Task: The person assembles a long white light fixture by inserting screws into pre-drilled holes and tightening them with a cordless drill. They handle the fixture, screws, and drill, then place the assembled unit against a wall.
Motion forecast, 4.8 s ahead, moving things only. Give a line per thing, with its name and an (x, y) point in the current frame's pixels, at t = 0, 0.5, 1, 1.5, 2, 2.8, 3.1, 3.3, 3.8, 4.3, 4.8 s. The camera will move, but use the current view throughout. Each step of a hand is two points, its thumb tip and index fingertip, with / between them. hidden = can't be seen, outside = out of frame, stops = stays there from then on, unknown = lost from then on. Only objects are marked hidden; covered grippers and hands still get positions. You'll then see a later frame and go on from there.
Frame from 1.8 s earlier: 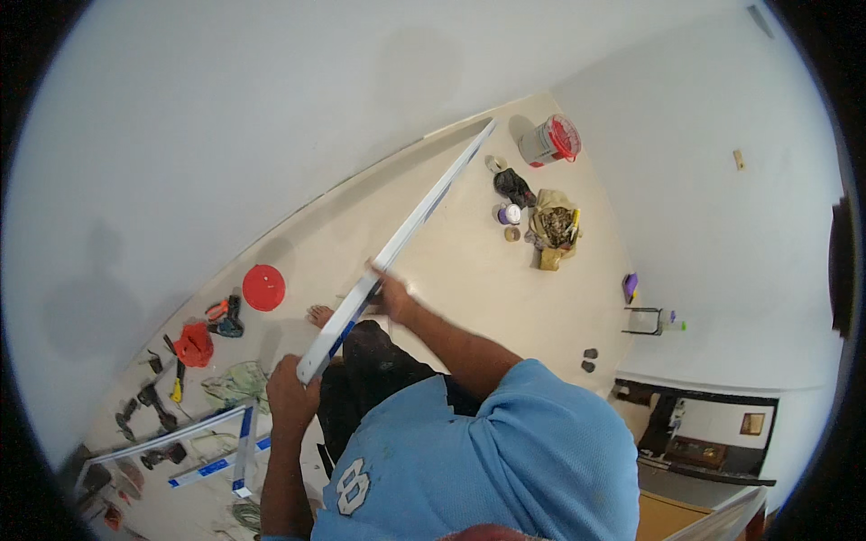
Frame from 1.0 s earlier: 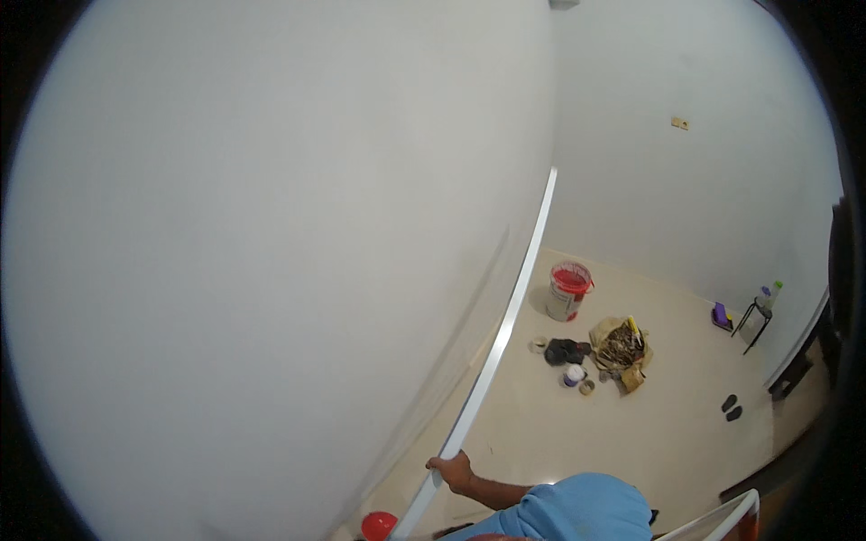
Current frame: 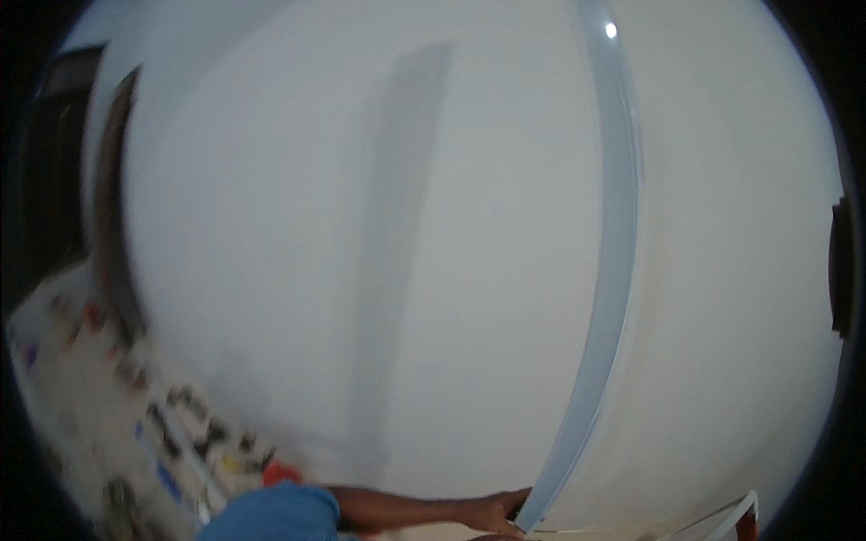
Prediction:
long white aluminium profile with blue label: (616, 270) (293, 376) (228, 400) (202, 380) (195, 382) (180, 379) (178, 382) (177, 382) (217, 443) (222, 439) (183, 395)
partly assembled white aluminium frame: (189, 453) (189, 453) (189, 453) (189, 453) (174, 405) (170, 412) (167, 411) (168, 411) (201, 470) (200, 477) (165, 427)
left hand: (525, 530)/(550, 495) (381, 486)/(373, 463) (191, 391)/(195, 389) (240, 540)/(216, 515) (275, 517)/(260, 501) (279, 520)/(260, 503) (274, 520)/(255, 503) (274, 522)/(256, 503) (267, 510)/(250, 496) stops
right hand: (466, 525)/(490, 515) outside/(458, 532) (395, 535)/(392, 523) (273, 467)/(283, 463) (229, 434)/(239, 435) (190, 410)/(196, 415) (186, 411)/(192, 416) (182, 410)/(191, 417) (181, 407)/(184, 410) (186, 406)/(190, 412) (193, 420)/(196, 423)

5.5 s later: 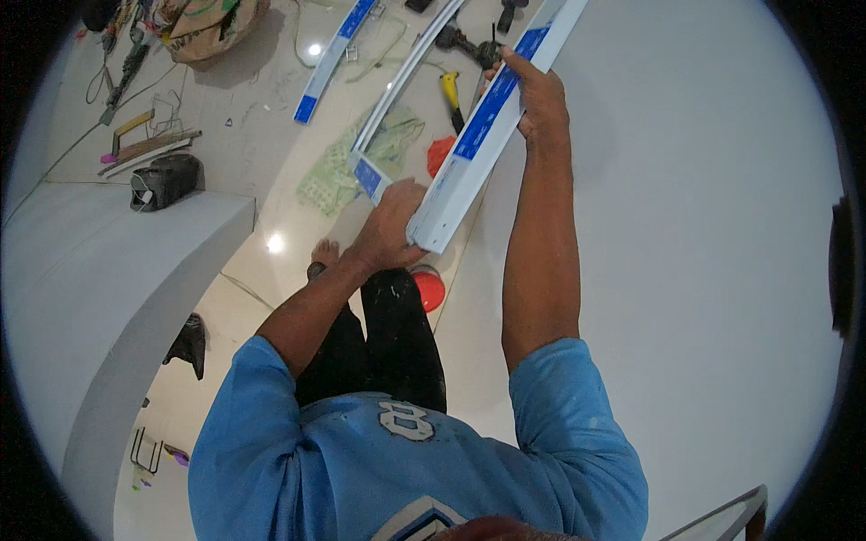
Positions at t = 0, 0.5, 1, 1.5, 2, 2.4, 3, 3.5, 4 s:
long white aluminium profile with blue label: (503, 95) (489, 128) (478, 121) (480, 115) (484, 115) (484, 131) (482, 128) stops
partly assembled white aluminium frame: (403, 74) (404, 80) (417, 67) (467, 26) (466, 32) (470, 29) (461, 39) (392, 138) (390, 137)
left hand: (434, 240)/(433, 194) (442, 247)/(438, 191) (448, 218)/(429, 176) (446, 196)/(429, 167) (451, 199)/(436, 172) (444, 216)/(438, 174) (407, 198)/(423, 166) (403, 188)/(419, 160) (399, 188)/(410, 159)
right hand: (503, 53)/(501, 60) (484, 140)/(477, 114) (480, 106)/(481, 88) (479, 97)/(476, 79) (482, 98)/(477, 78) (485, 109)/(478, 99) (480, 109)/(475, 87) (478, 109)/(477, 91) (476, 112)/(474, 95)

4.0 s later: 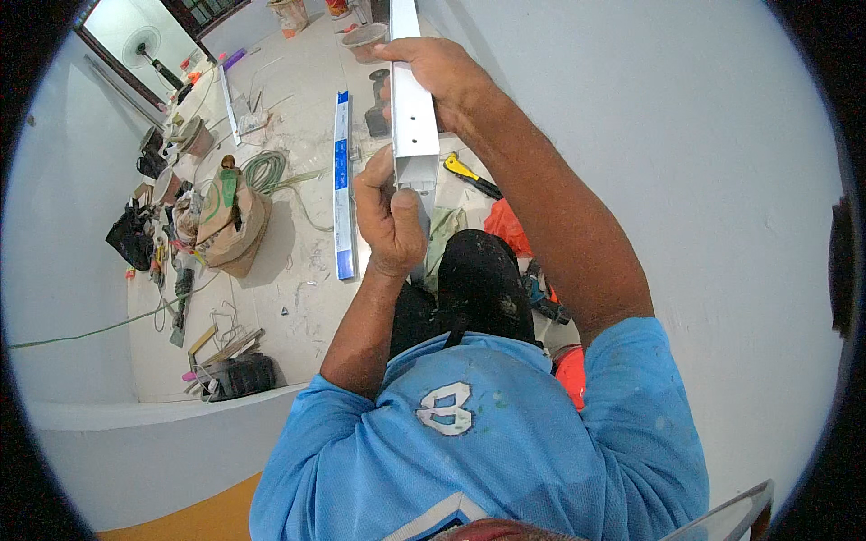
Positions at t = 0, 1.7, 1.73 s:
left hand: (393, 195)/(390, 165) (398, 177)/(439, 167) (397, 175)/(438, 170)

